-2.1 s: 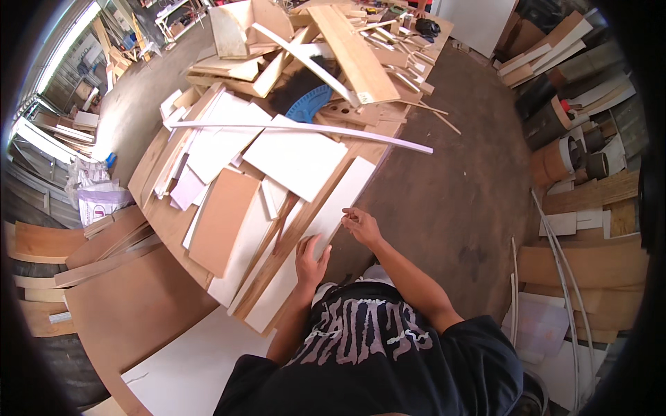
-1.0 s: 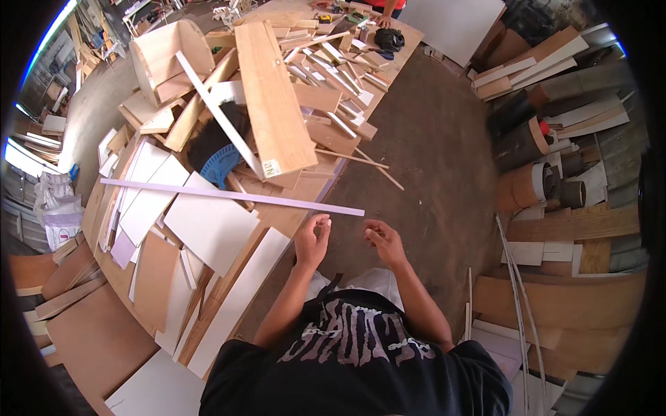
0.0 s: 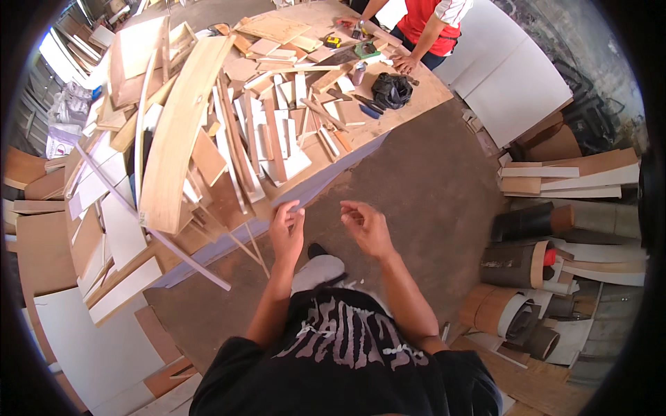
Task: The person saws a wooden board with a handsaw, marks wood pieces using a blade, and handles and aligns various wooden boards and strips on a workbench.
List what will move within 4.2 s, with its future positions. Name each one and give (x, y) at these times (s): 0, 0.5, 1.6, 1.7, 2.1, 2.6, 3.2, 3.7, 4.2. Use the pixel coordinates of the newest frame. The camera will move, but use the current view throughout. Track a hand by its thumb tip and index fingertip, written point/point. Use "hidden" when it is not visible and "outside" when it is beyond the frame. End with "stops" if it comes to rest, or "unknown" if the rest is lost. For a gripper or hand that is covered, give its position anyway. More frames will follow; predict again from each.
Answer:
handsaw with green handle: (354, 54) (354, 54) (354, 54) (347, 51) (351, 49) (368, 48) (355, 97) (318, 218) (187, 336)
left hand: (302, 210)/(298, 203) (336, 123)/(331, 119) (358, 74)/(353, 73) (358, 74)/(353, 73) (358, 72)/(355, 71) (357, 75)/(354, 73) (359, 140)/(353, 137) (321, 268)/(320, 264) (215, 343)/(218, 337)
right hand: (345, 217)/(345, 204) (373, 124)/(371, 117) (368, 61)/(363, 54) (368, 61)/(364, 56) (369, 62)/(371, 55) (394, 67)/(397, 62) (395, 138)/(403, 137) (356, 246)/(365, 238) (238, 336)/(240, 325)

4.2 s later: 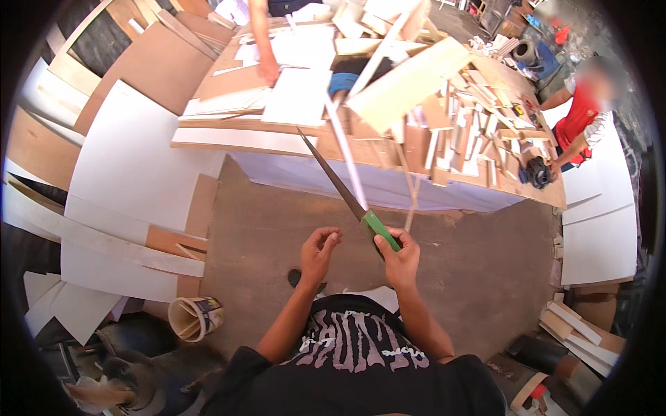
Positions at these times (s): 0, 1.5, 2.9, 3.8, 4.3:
handsaw with green handle: (349, 198) (208, 129) (180, 164) (183, 163) (182, 156)
long narrow white board: (242, 139) (235, 141) (225, 135) (215, 135) (222, 122)
left hand: (334, 233)/(337, 231) (219, 157)/(226, 137) (216, 135)/(223, 133) (212, 151)/(225, 137) (215, 137)/(227, 129)
right hand: (378, 236)/(383, 231) (195, 173)/(196, 178) (164, 185)/(161, 187) (173, 181)/(170, 183) (169, 178)/(167, 181)

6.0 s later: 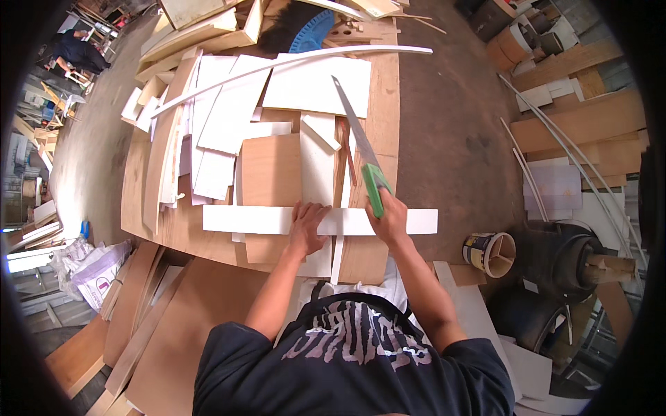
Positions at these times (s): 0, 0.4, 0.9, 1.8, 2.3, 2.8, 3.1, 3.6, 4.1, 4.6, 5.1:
handsaw with green handle: (362, 140) (355, 121) (344, 119) (344, 119) (344, 119) (344, 119) (344, 119) (344, 119) (344, 119) (344, 119) (336, 120)
long narrow white board: (321, 220) (309, 227) (308, 235) (389, 185) (364, 190) (372, 186) (376, 186) (355, 176) (384, 175) (385, 180) (384, 183)
thin white-faced wooden strip: (344, 198) (344, 198) (344, 198) (349, 201) (311, 202) (284, 178) (284, 179) (258, 196) (257, 197) (247, 198) (240, 202)
left hand: (326, 237)/(329, 206) (312, 243)/(317, 215) (309, 250)/(315, 220) (351, 255)/(339, 243) (297, 256)/(289, 243) (252, 227)/(247, 215) (255, 226)/(246, 218) (223, 251)/(216, 246) (220, 248)/(211, 238) (247, 208)/(238, 197) (241, 208)/(239, 199)
right hand: (368, 200)/(376, 198) (351, 165)/(360, 161) (342, 226)/(347, 203) (420, 231)/(432, 201) (394, 225)/(404, 194) (392, 232)/(409, 203) (391, 235)/(411, 207) (373, 218)/(390, 188) (368, 209)/(400, 197) (366, 207)/(395, 203) (330, 167)/(343, 166)

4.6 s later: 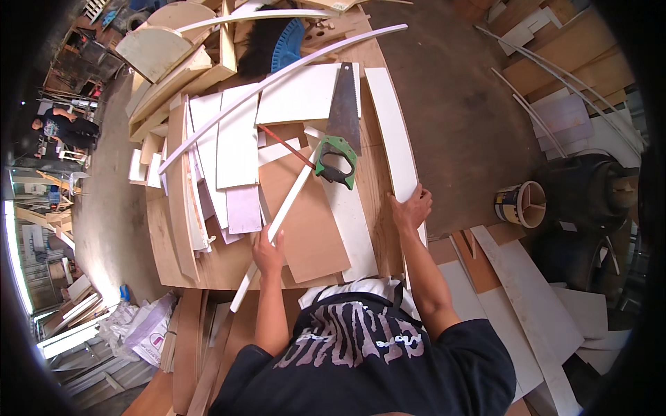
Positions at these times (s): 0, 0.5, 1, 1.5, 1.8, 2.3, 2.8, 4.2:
thin white-faced wooden strip: (277, 224) (266, 230) (253, 245) (248, 198) (254, 138) (284, 70) (271, 83) (249, 80)
left hand: (280, 233)/(268, 225) (274, 235)/(269, 227) (249, 275)/(245, 269) (257, 233)/(256, 224) (277, 156)/(285, 142) (298, 216)/(296, 207) (301, 243)/(280, 232) (297, 244)/(299, 243)
right hand: (392, 198)/(418, 185) (347, 170)/(359, 164) (366, 173)/(373, 171) (286, 224)/(286, 210) (279, 223)/(283, 202) (322, 149)/(330, 129) (325, 158)/(328, 136) (333, 228)/(347, 220)

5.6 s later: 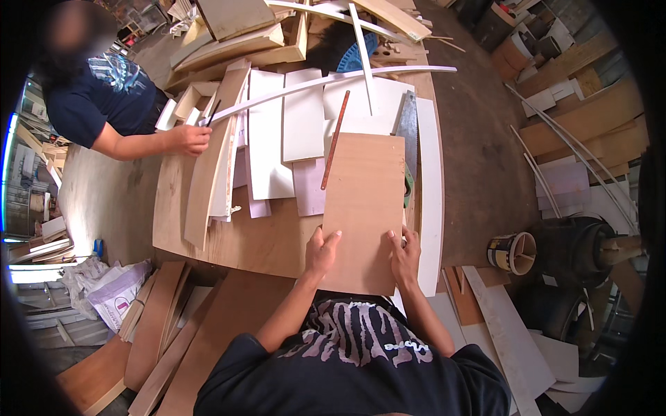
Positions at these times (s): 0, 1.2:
brown rectangular board: (363, 213) (288, 150)
red hacksaw blade: (335, 140) (249, 87)
left hand: (337, 230)/(332, 236) (277, 178)/(276, 180)
right hand: (389, 233)/(397, 226) (323, 173)/(331, 167)

